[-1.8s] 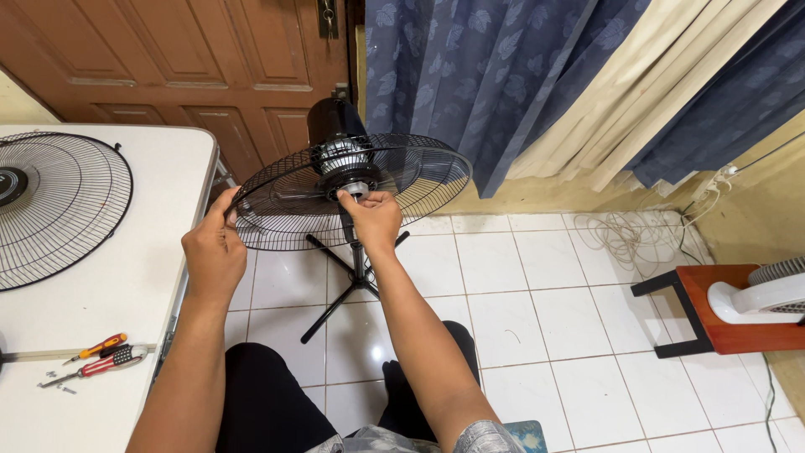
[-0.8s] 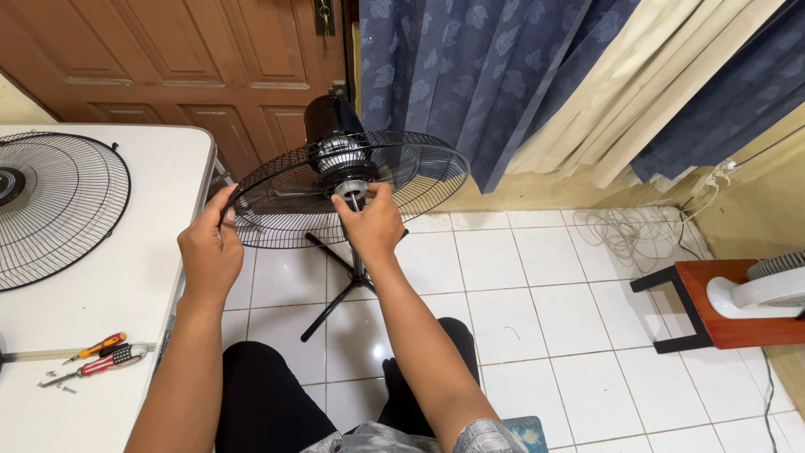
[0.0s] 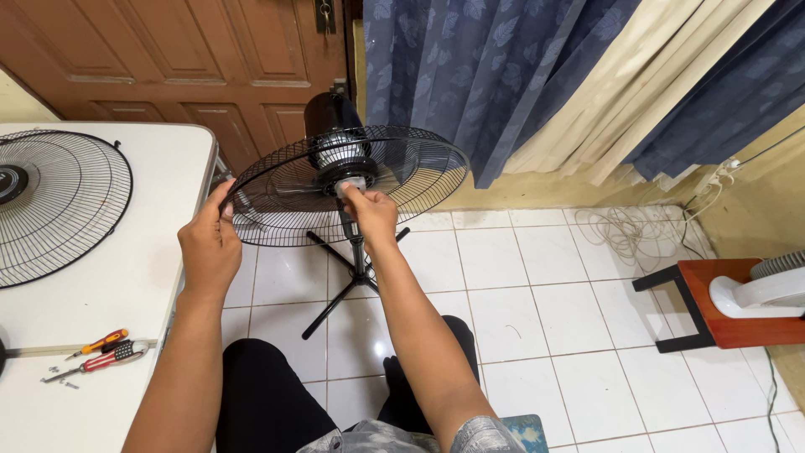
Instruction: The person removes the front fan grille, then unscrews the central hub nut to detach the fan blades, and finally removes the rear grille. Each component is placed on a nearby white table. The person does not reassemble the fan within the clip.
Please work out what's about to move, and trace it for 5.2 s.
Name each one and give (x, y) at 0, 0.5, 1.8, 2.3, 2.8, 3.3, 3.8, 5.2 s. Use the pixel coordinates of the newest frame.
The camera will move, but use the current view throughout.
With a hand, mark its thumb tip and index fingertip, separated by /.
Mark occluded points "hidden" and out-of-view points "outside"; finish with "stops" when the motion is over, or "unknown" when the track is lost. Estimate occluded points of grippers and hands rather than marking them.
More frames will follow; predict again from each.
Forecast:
left hand: (227, 208)/(231, 182) (225, 206)/(229, 180) (228, 203)/(229, 178) (236, 190)/(234, 181) stops
right hand: (346, 185)/(352, 196) (334, 192)/(364, 196) (336, 185)/(365, 189) (337, 185)/(365, 187) (353, 177)/(363, 188) (336, 182)/(367, 183) (357, 174)/(349, 190) (338, 185)/(362, 189)

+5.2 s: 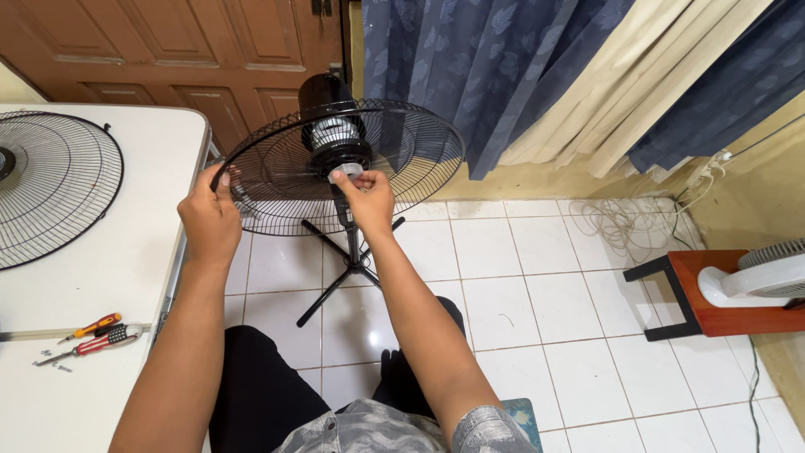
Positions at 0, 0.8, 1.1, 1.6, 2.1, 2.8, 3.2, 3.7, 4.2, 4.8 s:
translucent plastic ring nut: (347, 172) (348, 176) (348, 178) (352, 186) (357, 192) (373, 199) (369, 198) (361, 200) (353, 207) (310, 235)
left hand: (228, 174)/(228, 164) (227, 177)/(227, 167) (226, 176)/(226, 168) (226, 177)/(226, 168) (226, 177)/(226, 169) (226, 182)/(224, 171) (229, 184)/(228, 174) (237, 184)/(233, 173) (241, 194)/(226, 175) (236, 231)/(204, 203)
right hand: (334, 174)/(359, 178) (337, 173)/(360, 173) (331, 181)/(365, 172) (330, 193)/(364, 177) (338, 198)/(370, 181) (355, 204)/(383, 187) (351, 205)/(378, 184) (345, 208)/(370, 187) (335, 219)/(360, 194) (296, 251)/(317, 215)

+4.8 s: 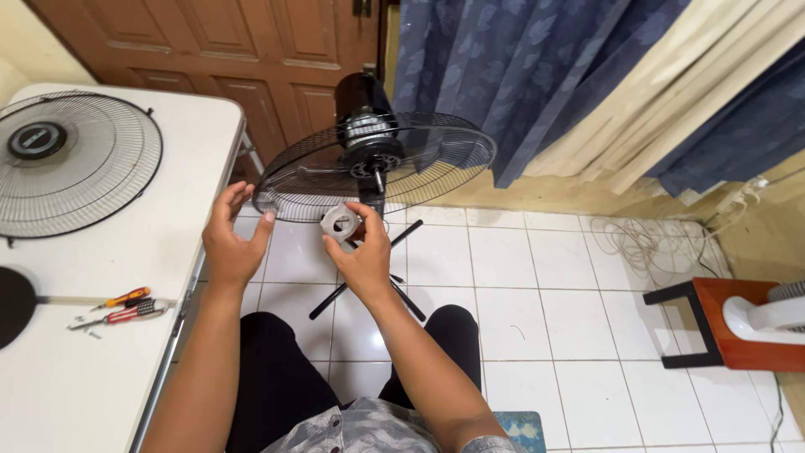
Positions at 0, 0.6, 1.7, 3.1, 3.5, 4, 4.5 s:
translucent plastic ring nut: (340, 223) (232, 283) (64, 420) (81, 366) (81, 367) (73, 372) (53, 375)
small translucent plastic cap: hidden outside outside (67, 413) (74, 400) (67, 400) (55, 400)
left hand: (270, 213)/(243, 184) (228, 295)/(221, 274) outside (86, 410)/(61, 409) (91, 404)/(69, 405) (78, 416)/(58, 416) (76, 391)/(54, 388)
right hand: (325, 237)/(348, 204) (233, 303)/(236, 263) (91, 431)/(81, 394) (99, 376)/(104, 343) (100, 377)/(104, 342) (97, 382)/(100, 345) (128, 342)/(123, 312)

